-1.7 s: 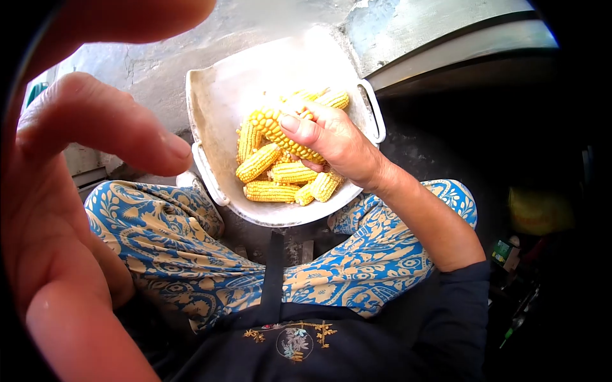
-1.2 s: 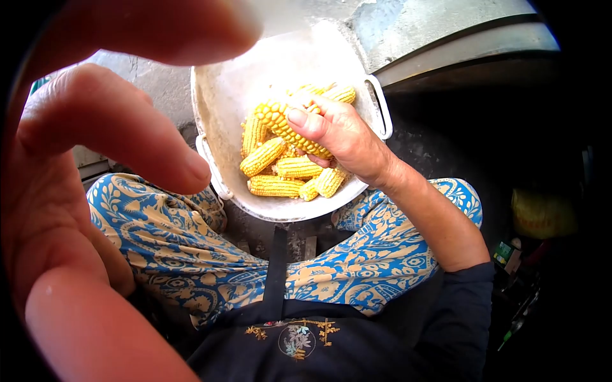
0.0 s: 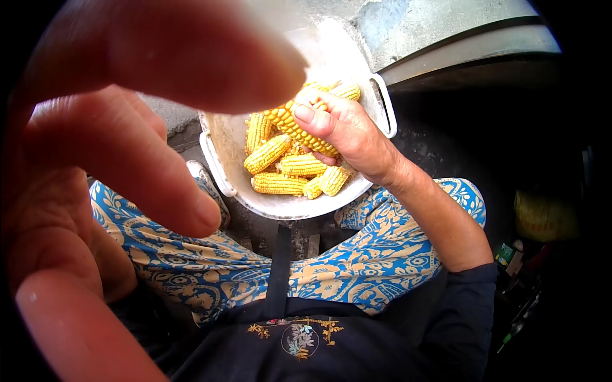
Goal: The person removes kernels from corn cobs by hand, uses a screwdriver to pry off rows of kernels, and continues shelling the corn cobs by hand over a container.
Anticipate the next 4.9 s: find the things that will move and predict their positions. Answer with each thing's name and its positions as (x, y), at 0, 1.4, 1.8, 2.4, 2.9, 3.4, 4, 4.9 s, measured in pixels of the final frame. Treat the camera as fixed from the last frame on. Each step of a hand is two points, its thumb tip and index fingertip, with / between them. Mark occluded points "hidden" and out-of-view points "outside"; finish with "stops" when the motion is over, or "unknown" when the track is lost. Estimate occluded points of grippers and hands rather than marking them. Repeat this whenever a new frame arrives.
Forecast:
partly shelled corn cob: (301, 131) (299, 131) (299, 130) (301, 136) (285, 150) (291, 145) (288, 136) (287, 147)
left hand: (241, 288)/(267, 126) (191, 300)/(183, 106) (238, 308)/(252, 118) (278, 170)/(286, 108) (262, 169)/(265, 136) (259, 156)/(257, 134) (258, 153)/(253, 127) (267, 166)/(259, 138)
right hand: (296, 111)/(283, 117) (293, 115)/(282, 120) (294, 114)/(287, 124) (302, 149)/(294, 124) (299, 156)/(302, 136) (311, 110)/(305, 150) (326, 102)/(307, 137) (292, 168)/(300, 140)

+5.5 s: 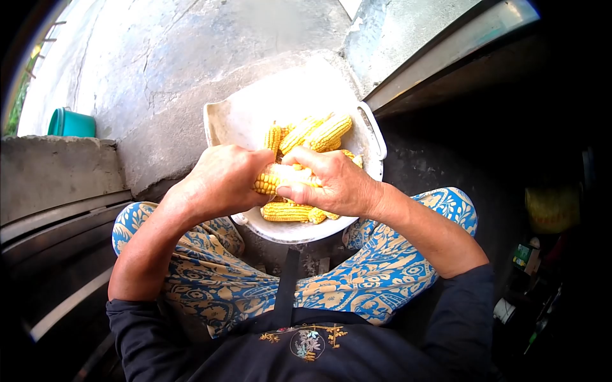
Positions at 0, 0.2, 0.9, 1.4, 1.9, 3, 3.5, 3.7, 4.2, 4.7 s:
partly shelled corn cob: (279, 179) (279, 178) (281, 177) (282, 166) (285, 170) (287, 184) (294, 181) (295, 171) (293, 178) (296, 163)
left hand: (266, 195)/(257, 174) (267, 196)/(257, 174) (264, 194)/(260, 175) (264, 187)/(255, 164) (269, 194)/(261, 170) (284, 197)/(278, 178) (276, 200)/(271, 178) (291, 195)/(276, 170) (292, 199)/(281, 174) (305, 171)/(288, 162)
right hand: (283, 195)/(287, 168) (282, 194)/(289, 170) (293, 162)/(293, 166) (291, 173)/(284, 159) (292, 158)/(296, 169) (284, 174)/(295, 177) (288, 164)/(285, 172) (287, 161)/(292, 165) (287, 161)/(291, 176) (302, 137)/(293, 144)

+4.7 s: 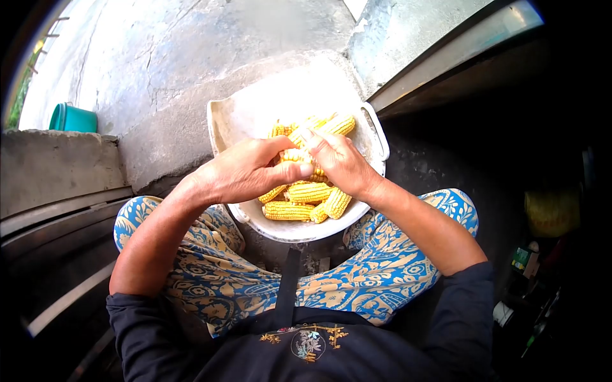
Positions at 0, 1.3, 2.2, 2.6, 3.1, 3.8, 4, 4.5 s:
partly shelled corn cob: (301, 160) (306, 146) (303, 139) (294, 127) (303, 139) (308, 148) (307, 142) (304, 152)
left hand: (310, 169)/(293, 160) (289, 111)/(300, 134) (334, 170)/(329, 158) (308, 154)/(314, 140) (302, 170)/(302, 146) (323, 182)/(311, 183) (322, 177)/(311, 182) (321, 183)/(308, 185)
right hand: (308, 135)/(298, 142) (309, 128)/(299, 131) (320, 123)/(307, 131) (315, 129)/(309, 129) (324, 111)/(318, 118) (334, 114)/(326, 134) (340, 107)/(319, 123) (322, 123)/(319, 131)

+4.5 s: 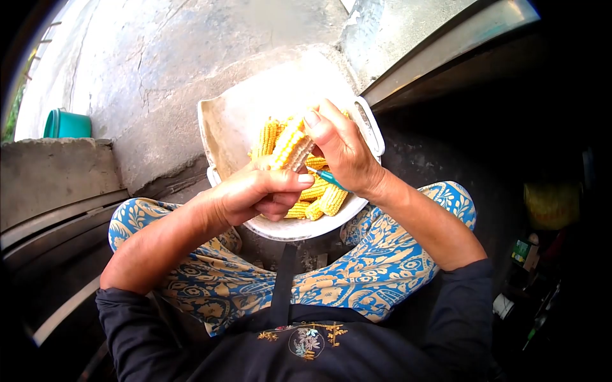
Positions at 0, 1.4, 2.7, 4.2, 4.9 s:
partly shelled corn cob: (292, 148) (288, 135) stops
left hand: (309, 180)/(297, 182) (307, 165)/(300, 167) (309, 161)/(299, 180) (284, 120)/(279, 128) (274, 113)/(274, 116)
right hand: (308, 118)/(307, 126) (313, 105)/(294, 124) (293, 121)/(290, 130) (303, 120)/(282, 147) (312, 107)/(290, 134)

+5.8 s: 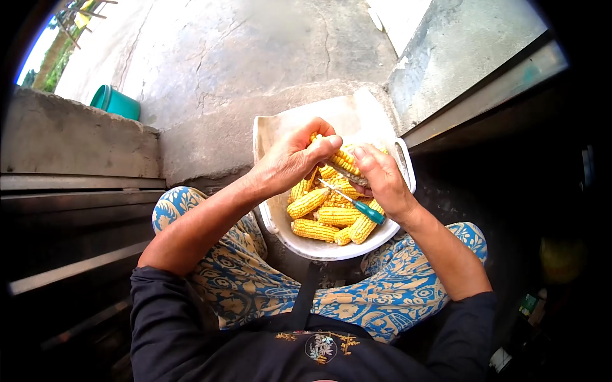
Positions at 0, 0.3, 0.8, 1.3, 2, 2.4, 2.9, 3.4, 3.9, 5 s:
partly shelled corn cob: (344, 160) (346, 161) (344, 161) (346, 170) (347, 174) (344, 166) (340, 165) (334, 174) (342, 183) (349, 181)
left hand: (337, 138)/(334, 146) (341, 139)/(335, 143) (335, 133)/(330, 142) (344, 149)/(341, 152) (345, 166)/(342, 165) (344, 155)/(342, 166) (340, 147)/(333, 152) (328, 191)/(326, 167) (331, 197)/(327, 175) (336, 171)/(342, 157)
right hand: (356, 151)/(346, 165) (355, 152)/(342, 165) (358, 148)/(343, 166) (351, 155)/(335, 170) (355, 157)/(352, 166) (351, 159)/(347, 161) (338, 176)/(340, 162) (340, 177)/(348, 164) (347, 163)/(342, 175) (346, 170)/(336, 181)

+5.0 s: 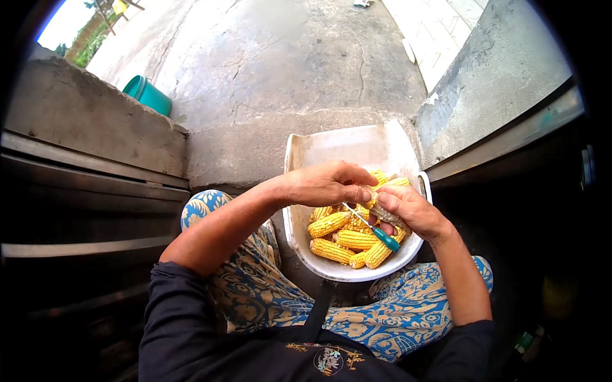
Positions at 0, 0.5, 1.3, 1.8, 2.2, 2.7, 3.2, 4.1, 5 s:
partly shelled corn cob: (380, 206) (376, 197) (374, 207) (374, 204) (385, 197) (383, 196) (380, 196) (385, 200) (400, 196)
left hand: (371, 196)/(375, 184) (371, 183)/(364, 189) (375, 196)/(364, 192) (379, 190)/(365, 190) (385, 191)/(380, 189) (379, 189)/(372, 182) (374, 182)/(370, 177) (371, 180)/(372, 173) (366, 202)/(368, 189)
right hand: (379, 196)/(367, 205) (373, 195)/(371, 206) (358, 212)/(357, 207) (357, 217)/(355, 203) (370, 211)/(362, 195) (361, 205)/(363, 192) (361, 202)/(376, 181) (384, 183)/(375, 188) (401, 175)/(390, 182)

